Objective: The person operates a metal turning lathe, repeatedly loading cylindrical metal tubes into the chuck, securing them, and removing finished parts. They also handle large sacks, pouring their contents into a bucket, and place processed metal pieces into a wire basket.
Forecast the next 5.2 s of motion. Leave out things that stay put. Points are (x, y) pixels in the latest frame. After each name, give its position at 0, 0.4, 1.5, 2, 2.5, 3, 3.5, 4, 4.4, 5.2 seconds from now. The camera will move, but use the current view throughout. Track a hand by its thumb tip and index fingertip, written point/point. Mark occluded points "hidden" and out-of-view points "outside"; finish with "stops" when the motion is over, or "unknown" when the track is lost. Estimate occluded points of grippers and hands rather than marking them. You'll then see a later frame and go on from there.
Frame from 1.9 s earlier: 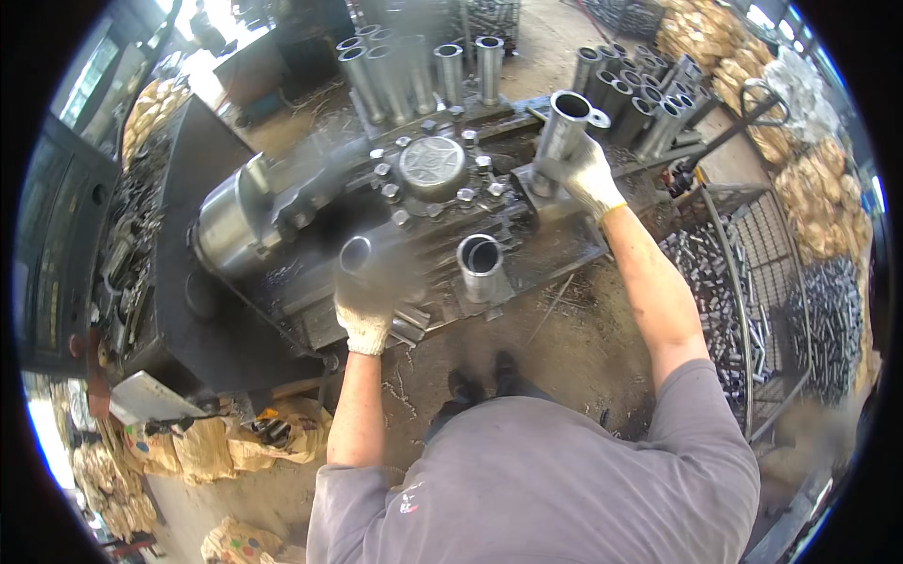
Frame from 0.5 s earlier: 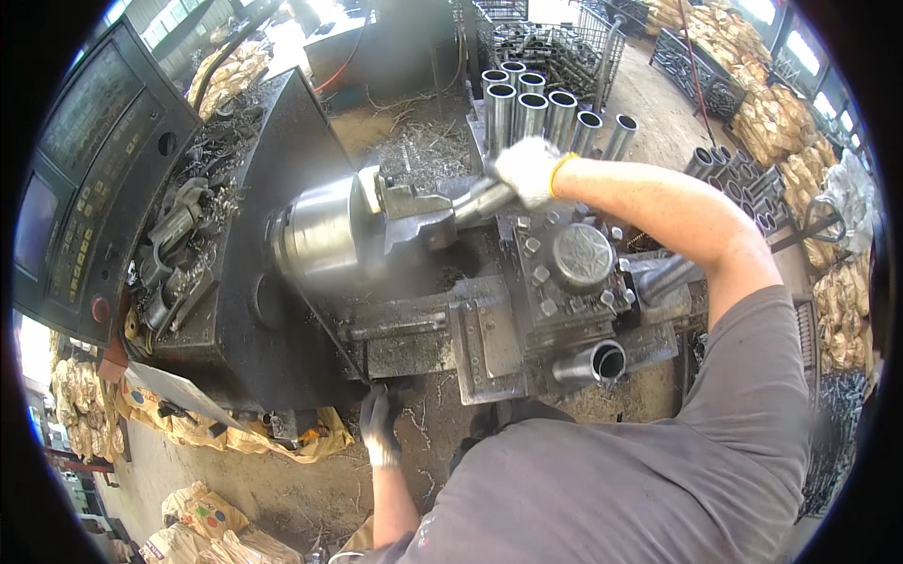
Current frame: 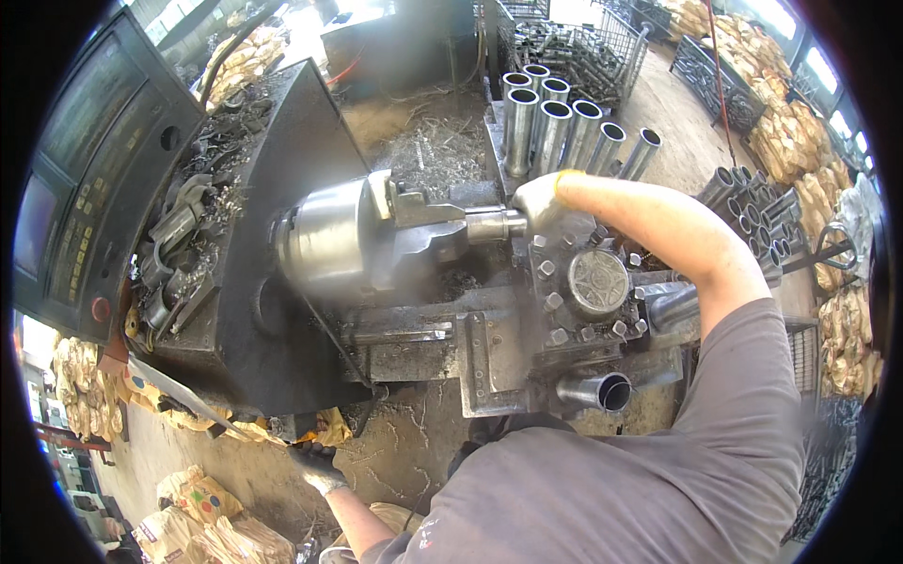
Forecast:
steel tube with flange: (674, 306) (674, 306) (693, 288) outside outside outside stops
steel tube with flange: (487, 224) (448, 224) (473, 225) hidden hidden hidden hidden hidden hidden hidden
left hand: (286, 444)/(303, 440) (287, 436)/(302, 443) (444, 459)/(439, 443) (468, 559)/(459, 552) outside outside unknown
right hand: (528, 247)/(528, 231) (483, 243)/(493, 228) (696, 302)/(721, 261) (478, 533)/(463, 547) outside outside outside outside outside outside

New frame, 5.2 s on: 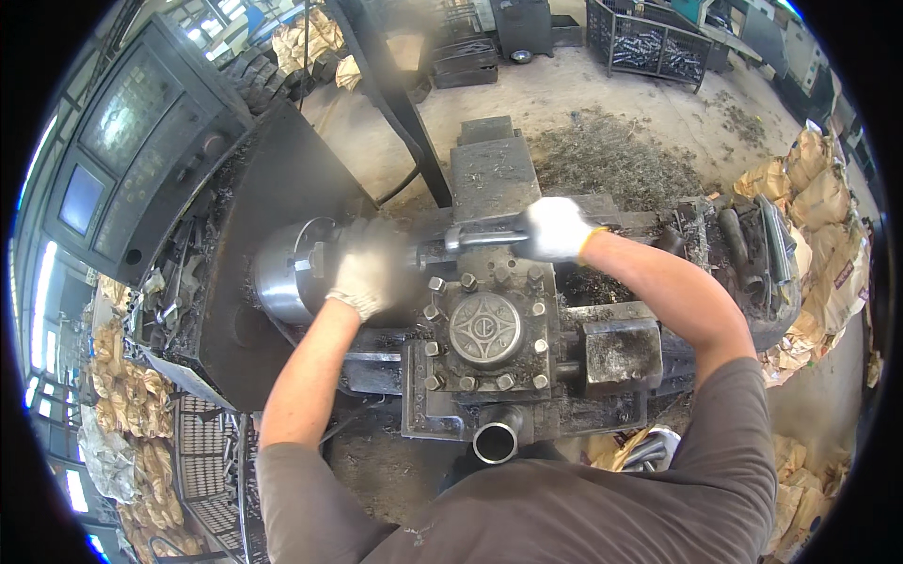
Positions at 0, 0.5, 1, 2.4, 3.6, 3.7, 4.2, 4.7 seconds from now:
steel tube with flange: (412, 255) hidden hidden hidden (409, 252) (421, 251) (514, 152) (369, 402)
steel plug gauge rod: (487, 237) (461, 254) (458, 255) (663, 273) hidden hidden hidden hidden
steel lathe chuck: (299, 271) (299, 271) (299, 271) (299, 271) (309, 265) (309, 266) (295, 275) (288, 286)
left hand: (408, 288)/(404, 238) (417, 271)/(410, 247) (411, 266)/(408, 248) (294, 423)/(301, 417) (317, 254)/(299, 213) (312, 257)/(291, 217) (308, 266)/(287, 228) (384, 417)/(387, 371)
right hand: (520, 247)/(526, 241) (489, 271)/(496, 258) (487, 267)/(493, 257) (680, 287)/(678, 285) (439, 279)/(429, 262) (442, 272)/(439, 263) (515, 215)/(536, 168) (395, 451)/(411, 394)

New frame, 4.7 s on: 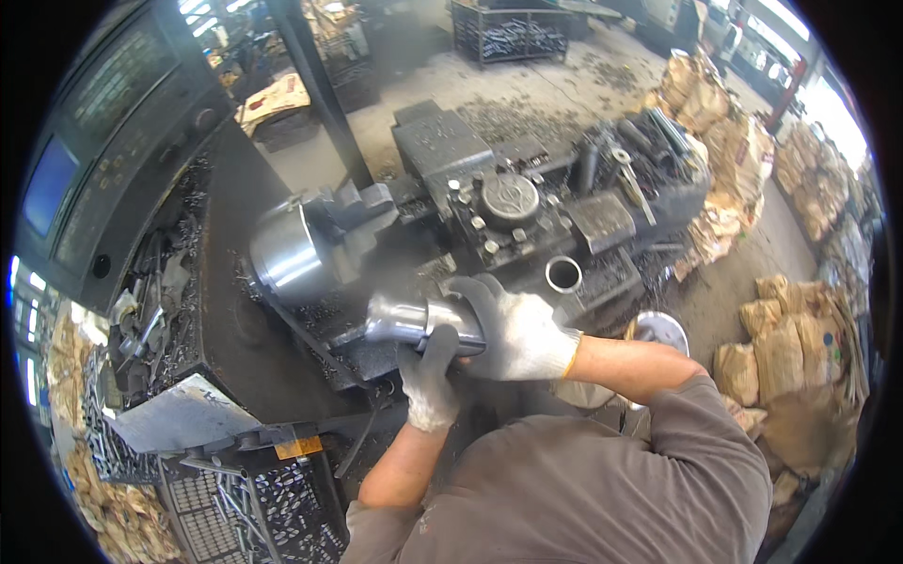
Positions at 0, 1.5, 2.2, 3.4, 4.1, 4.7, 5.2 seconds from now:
steel tube with flange: (563, 276) (470, 326) (386, 178) (376, 221) (384, 210) hidden hidden
steel tube with flange: (420, 323) (420, 375) hidden hidden hidden (637, 361) (637, 361)
paper sack of steel tubes: (642, 347) (642, 347) (642, 347) (642, 347) (642, 347) (642, 347) (632, 362)
open metal hoop: (650, 355) (650, 355) (650, 355) (650, 355) (650, 355) (650, 355) (632, 361)
left hand: (444, 324)/(421, 296) (389, 341)/(417, 344) (416, 291)/(408, 282) (300, 472)/(308, 469) (184, 192)/(163, 152) (598, 366)/(596, 357) (619, 307)/(613, 312)
right hand: (468, 355)/(466, 280) (471, 340)/(476, 324) (435, 205)/(400, 155) (418, 220)/(396, 198) (642, 252)/(638, 237) (659, 400)/(651, 408) (653, 399)/(644, 394)

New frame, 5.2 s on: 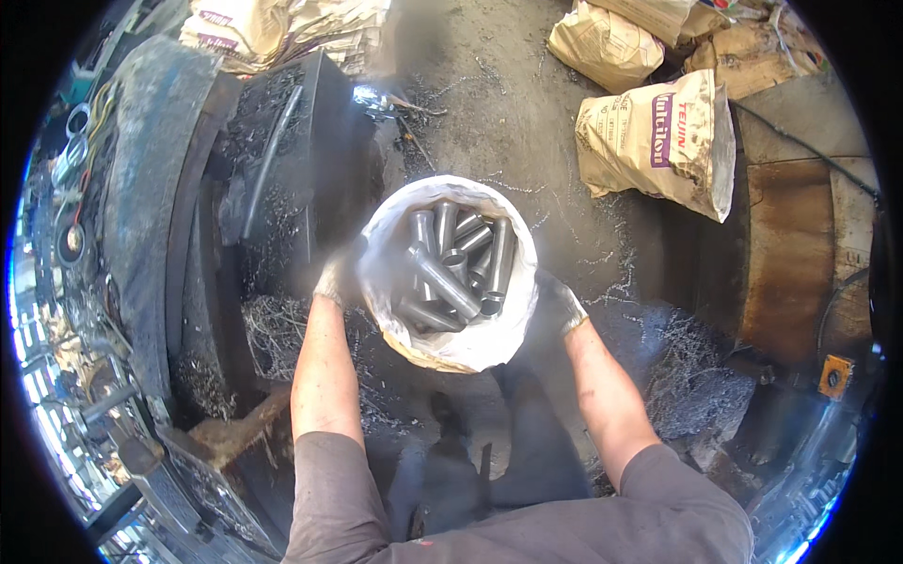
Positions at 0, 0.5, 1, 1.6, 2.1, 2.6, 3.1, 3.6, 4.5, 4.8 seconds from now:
paper sack of steel tubes: (449, 275) (455, 279) (419, 274) (396, 274) (416, 295) (416, 295) (396, 262) (369, 258) (444, 208) (473, 36)
open metal hoop: (449, 271) (448, 273) (416, 263) (303, 262) hidden (652, 351) (663, 328) stops
left hand: (357, 241)/(367, 242) (414, 272)/(413, 266) (385, 340)/(368, 346) (320, 340)/(325, 333) unknown
right hand: (533, 273)/(517, 270) (534, 293)/(541, 288) (407, 293)/(422, 293) (490, 268)/(474, 284) unknown

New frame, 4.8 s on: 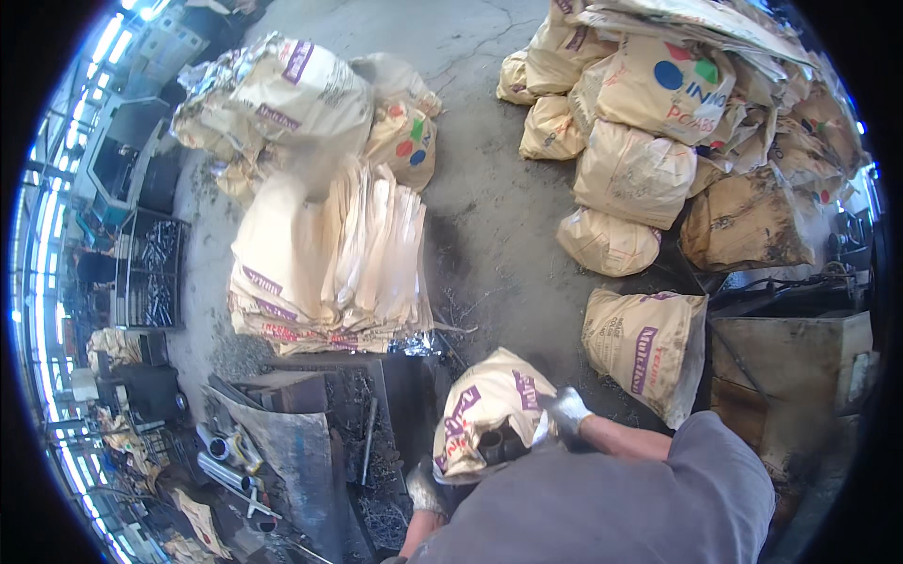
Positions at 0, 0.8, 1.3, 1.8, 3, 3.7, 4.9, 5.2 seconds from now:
paper sack of steel tubes: (494, 416) (450, 53) outside outside (333, 70) (317, 39) hidden hidden
empty brown paper sack: (275, 254) (275, 254) (275, 254) (275, 254) (275, 254) (275, 254) (172, 227) (331, 415)
left hand: (425, 459)/(437, 457) (422, 112)/(422, 119) (408, 5)/(408, 9) (387, 12)/(390, 17) (511, 18)/(520, 22) (523, 102)/(522, 109) (404, 149)/(395, 228) (498, 281)/(497, 425)
right hand: (536, 405)/(540, 404) (540, 103)/(546, 125) (492, 4)/(496, 14) outside (317, 62)/(325, 61) (309, 152)/(297, 157) (325, 143)/(321, 138) (557, 269)/(563, 282)

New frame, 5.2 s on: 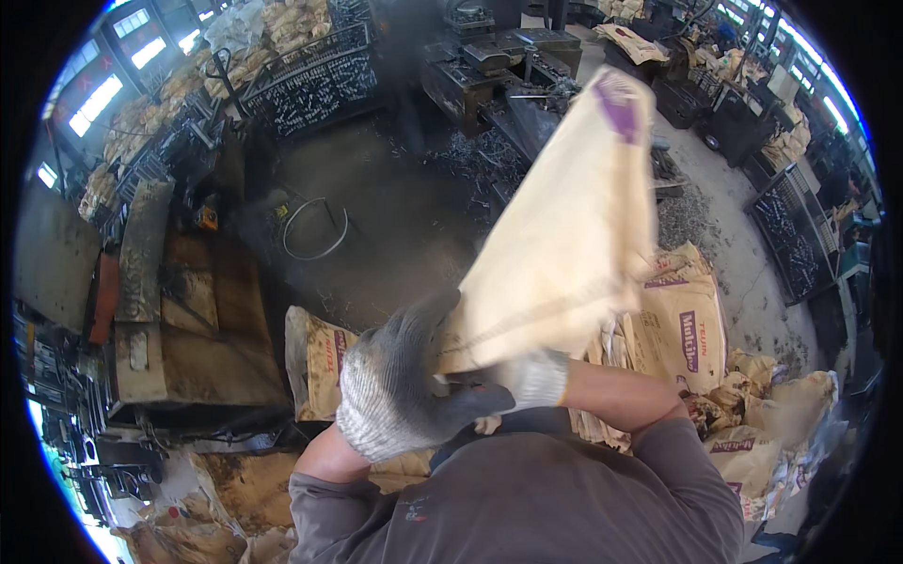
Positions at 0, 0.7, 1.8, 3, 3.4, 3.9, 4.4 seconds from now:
empty brown paper sack: (557, 240) (375, 177) (344, 237) (345, 258) (364, 253) (338, 244) (348, 251)
left hand: (484, 365)/(457, 292) (349, 151)/(351, 160) (337, 194)/(347, 204) (323, 292)/(341, 299) (361, 294)/(373, 300) (299, 262)/(298, 270) (305, 263)/(302, 275)
right hand: (452, 391)/(446, 383) (367, 136)/(380, 138) (334, 197)/(336, 199) (290, 263)/(293, 262) (302, 266)/(308, 261) (316, 222)/(318, 233) (353, 198)/(354, 202)

